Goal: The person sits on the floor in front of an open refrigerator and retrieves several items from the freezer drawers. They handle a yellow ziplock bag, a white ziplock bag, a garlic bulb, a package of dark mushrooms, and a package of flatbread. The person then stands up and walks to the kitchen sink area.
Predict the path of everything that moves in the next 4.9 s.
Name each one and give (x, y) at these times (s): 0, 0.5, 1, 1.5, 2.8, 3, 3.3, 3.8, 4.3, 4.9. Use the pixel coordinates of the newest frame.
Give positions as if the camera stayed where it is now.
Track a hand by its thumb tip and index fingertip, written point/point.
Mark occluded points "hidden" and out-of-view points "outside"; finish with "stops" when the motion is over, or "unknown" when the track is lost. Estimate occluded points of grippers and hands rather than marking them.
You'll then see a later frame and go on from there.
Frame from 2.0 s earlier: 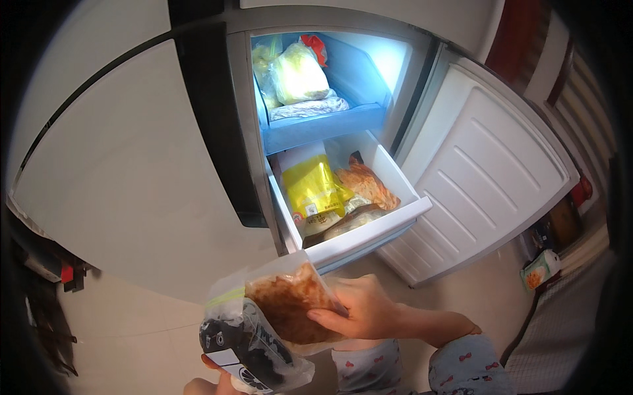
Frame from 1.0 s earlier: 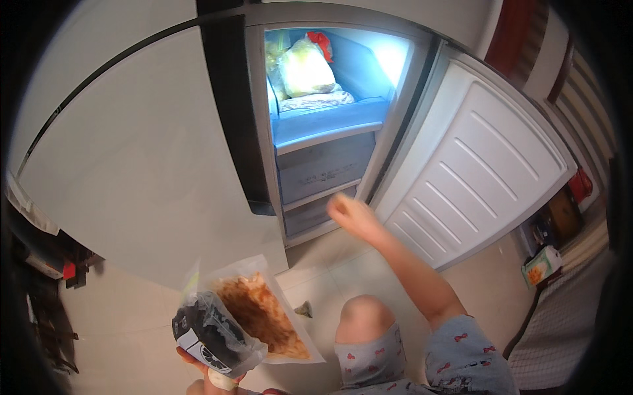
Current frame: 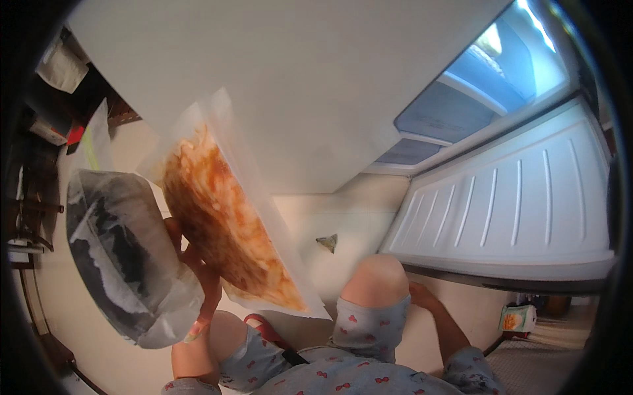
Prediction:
black and white food bag: (129, 252) (120, 258) (171, 286) (232, 268) hidden hidden hidden hidden hidden hidden
clear bag of orange food: (229, 217) (215, 217) (243, 245) hidden hidden hidden hidden hidden hidden hidden
white garlic bulb: (194, 331) (185, 338) (207, 344) (225, 347) hidden hidden hidden hidden hidden hidden
white freezer door: (504, 202) (456, 146) (456, 146) (456, 146) hidden hidden hidden hidden hidden hidden
left hand: (149, 285)/(182, 217) (161, 299)/(180, 232) (187, 322)/(205, 266) (213, 321)/(228, 282) unknown
right hand: (404, 296)/(401, 290) (339, 249)/(334, 238) (321, 262)/(309, 257) (296, 244)/(285, 240) (115, 275)/(136, 254) (66, 255)/(75, 243) unknown

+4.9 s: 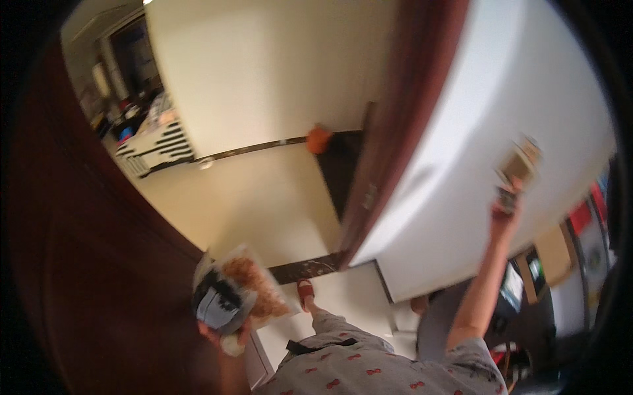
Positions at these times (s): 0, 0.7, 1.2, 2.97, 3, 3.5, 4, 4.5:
black and white food bag: (222, 300) (198, 136) (149, 128) (65, 299) (65, 306) hidden hidden hidden
clear bag of orange food: (257, 286) (218, 125) (163, 115) (60, 296) (61, 302) hidden hidden hidden
white garlic bulb: (232, 345) (192, 158) (148, 142) (66, 281) (67, 288) (66, 366) hidden hidden
small triangular leaf-wrapped dumpling: (506, 199) hidden hidden (77, 280) (75, 289) hidden hidden hidden
left hand: (195, 320)/(216, 290) (176, 145)/(199, 136) (134, 138)/(150, 130) (64, 296)/(67, 306) (64, 302)/(69, 312) unknown
right hand: (522, 198)/(519, 181) (401, 172)/(403, 178) (308, 167)/(308, 175) (77, 278)/(79, 276) (74, 288)/(76, 286) (91, 324)/(92, 322) outside unknown

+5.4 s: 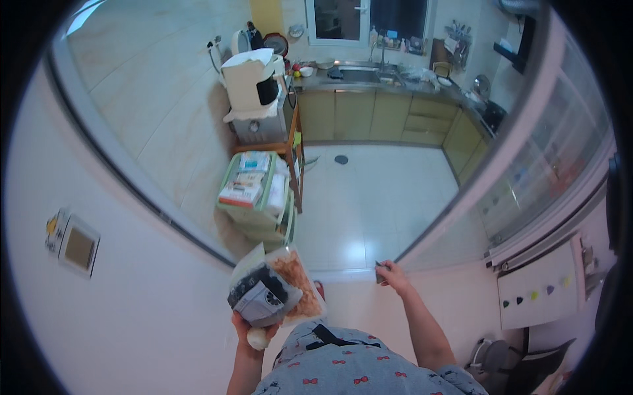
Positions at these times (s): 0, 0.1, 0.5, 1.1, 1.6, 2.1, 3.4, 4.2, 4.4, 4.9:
black and white food bag: (262, 294) (280, 272) (317, 158) (339, 90) (358, 76) (343, 81) (323, 81) (322, 75) stops
clear bag of orange food: (298, 286) (315, 247) (352, 118) (362, 66) (370, 57) (355, 67) (332, 67) stops
white garlic bulb: (258, 338) (273, 319) (301, 187) (334, 100) (351, 83) (346, 90) (328, 88) (323, 84) (324, 80) (306, 88)
small triangular leaf-wrapped dumpling: (381, 274) (385, 267) (400, 247) (392, 118) (382, 74) (365, 77) (326, 80) stops
left hand: (232, 311)/(265, 292) (246, 277)/(279, 262) (289, 154)/(313, 160) (326, 84)/(338, 91) (348, 72)/(357, 79) (338, 80)/(342, 86) (322, 80)/(323, 86) (317, 81)/(320, 80) (319, 77)/(322, 76) (307, 85)/(304, 87)
right hand: (380, 269)/(382, 270) (381, 257)/(382, 260) (405, 240)/(402, 245) (394, 112)/(390, 118) (382, 72)/(380, 74) (364, 74)/(362, 78) (332, 80)/(329, 78) (339, 83)/(337, 79) (338, 82)/(338, 81) (344, 84)/(344, 85)

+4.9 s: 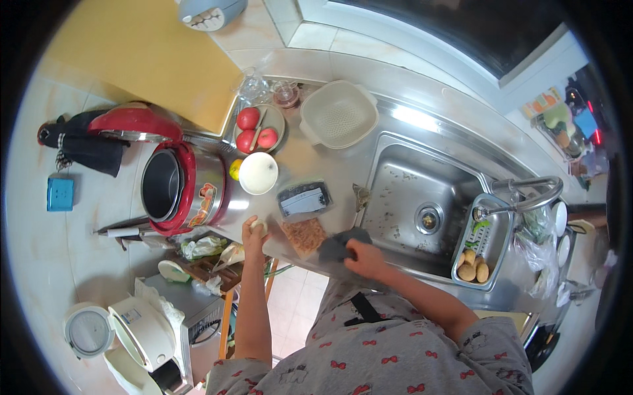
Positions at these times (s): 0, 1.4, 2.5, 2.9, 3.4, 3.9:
clear bag of orange food: (304, 235) (322, 225) (351, 260) hidden hidden hidden
small triangular leaf-wrapped dumpling: (361, 195) (389, 192) (364, 200) (364, 200) hidden hidden
gray dishcloth: (342, 247) (350, 243) (428, 272) (509, 291) (506, 295) (519, 274)
left hand: (260, 224)/(257, 216) (320, 245)/(311, 225) (426, 260)/(425, 255) (472, 316)/(477, 305) (507, 292)/(505, 286) (514, 277)/(510, 282)
right hand: (348, 258)/(351, 250) (373, 199)/(386, 188) (431, 266)/(439, 253) (517, 289)/(508, 291) (511, 314)/(513, 303) (498, 353)/(503, 347)

